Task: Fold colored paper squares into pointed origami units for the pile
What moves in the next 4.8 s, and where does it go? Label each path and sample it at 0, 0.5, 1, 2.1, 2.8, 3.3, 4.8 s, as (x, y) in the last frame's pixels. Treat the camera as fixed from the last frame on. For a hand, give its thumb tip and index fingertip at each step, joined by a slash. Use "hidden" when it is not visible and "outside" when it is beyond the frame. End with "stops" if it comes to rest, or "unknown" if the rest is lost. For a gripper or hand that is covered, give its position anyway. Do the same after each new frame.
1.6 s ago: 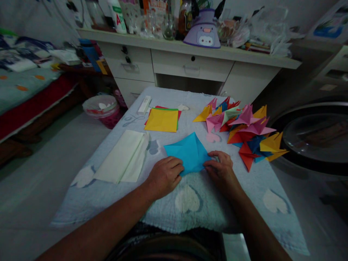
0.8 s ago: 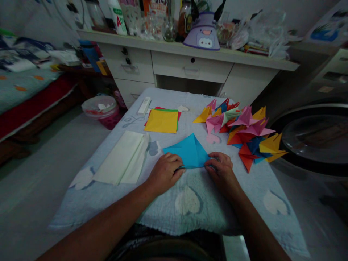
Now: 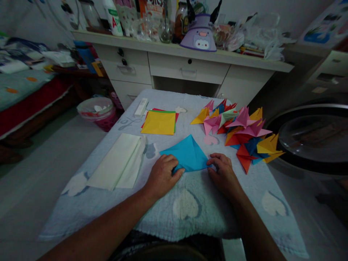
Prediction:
left hand: (183, 169)/(178, 173) (179, 165)/(180, 155) (179, 167)/(183, 166) (178, 166)/(182, 162) stops
right hand: (210, 168)/(207, 165) (209, 164)/(207, 166) (210, 165)/(208, 166) (209, 165)/(208, 167) (203, 165)/(204, 166) stops

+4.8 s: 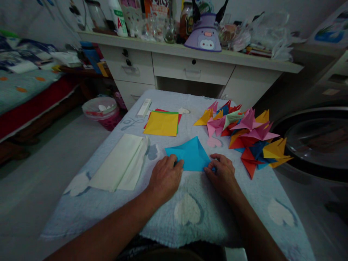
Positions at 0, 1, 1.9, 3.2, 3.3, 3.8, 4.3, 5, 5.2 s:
left hand: (181, 168)/(183, 163) (192, 187)/(194, 168) (199, 195)/(200, 170) (198, 193)/(200, 170) (198, 193)/(200, 170) (200, 193)/(200, 172) (198, 193)/(202, 171) (199, 195)/(203, 174) (199, 195)/(203, 175)
right hand: (207, 168)/(208, 170) (207, 168)/(208, 170) (217, 172)/(216, 163) (224, 175)/(217, 172) (222, 175)/(217, 172) (217, 173)/(213, 168) (215, 169)/(213, 169) (213, 170)/(211, 170) (213, 168)/(211, 169)

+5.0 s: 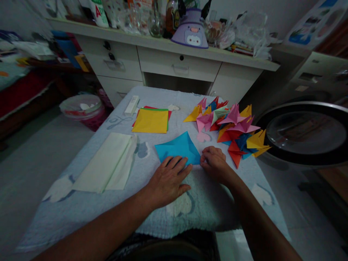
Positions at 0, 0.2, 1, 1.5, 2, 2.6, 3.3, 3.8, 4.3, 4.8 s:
right hand: (203, 163)/(202, 163) (203, 161)/(201, 163) (200, 164)/(199, 162) (200, 159)/(200, 161) (201, 159)/(200, 161) (201, 157)/(200, 159) (201, 162)/(200, 159) (209, 164)/(201, 156) (199, 160)/(202, 153) (209, 161)/(206, 145)

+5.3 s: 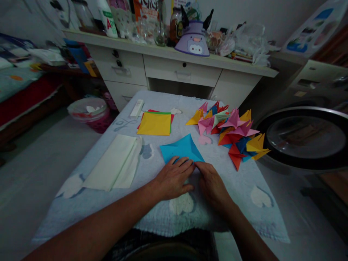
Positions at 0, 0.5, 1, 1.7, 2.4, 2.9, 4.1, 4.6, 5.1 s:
blue origami paper sheet: (183, 149) (183, 151) (182, 151) (182, 151) (183, 152) (183, 153) (174, 154) (177, 156) (177, 160)
left hand: (194, 188)/(196, 167) (180, 188)/(180, 168) (173, 188)/(171, 169) (179, 187)/(178, 167) (175, 186)/(171, 170) (172, 185)/(170, 170) (159, 170)/(163, 158) (167, 177)/(171, 178) (172, 180)/(171, 181)
right hand: (204, 179)/(193, 164) (189, 180)/(188, 167) (184, 183)/(182, 165) (181, 183)/(178, 165) (195, 179)/(192, 167) (206, 178)/(203, 166) (189, 169)/(181, 172) (199, 174)/(193, 171) (196, 175)/(191, 162)

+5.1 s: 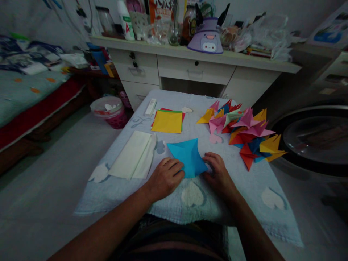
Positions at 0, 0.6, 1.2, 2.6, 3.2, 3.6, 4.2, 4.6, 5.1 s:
left hand: (183, 175)/(182, 175) (182, 175)/(183, 174) (182, 177)/(183, 176) (185, 167)/(182, 168) (181, 165)/(177, 165) (178, 165)/(175, 167) (178, 165)/(175, 166) (177, 164)/(177, 160) (182, 169)/(184, 169)
right hand: (206, 172)/(202, 159) (209, 171)/(204, 168) (207, 172)/(204, 168) (205, 170)/(204, 172) stops

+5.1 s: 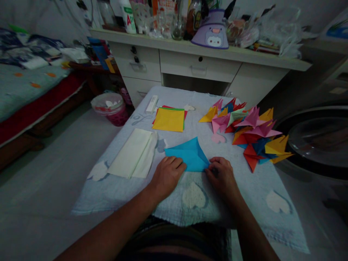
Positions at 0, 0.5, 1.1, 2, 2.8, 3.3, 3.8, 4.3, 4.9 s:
left hand: (184, 169)/(185, 168) (198, 189)/(197, 167) (187, 167)/(184, 163) (182, 162)/(179, 165) (182, 161)/(179, 164) (182, 161)/(179, 163) (190, 173)/(195, 168) (196, 186)/(199, 167) (196, 185)/(199, 167)
right hand: (207, 169)/(208, 171) (210, 162)/(211, 163) (208, 164)/(207, 163) (207, 162)/(208, 164) (207, 162)/(208, 163) (207, 162)/(209, 163) (207, 161)/(209, 160) (219, 158)/(218, 154) (211, 160)/(216, 155)

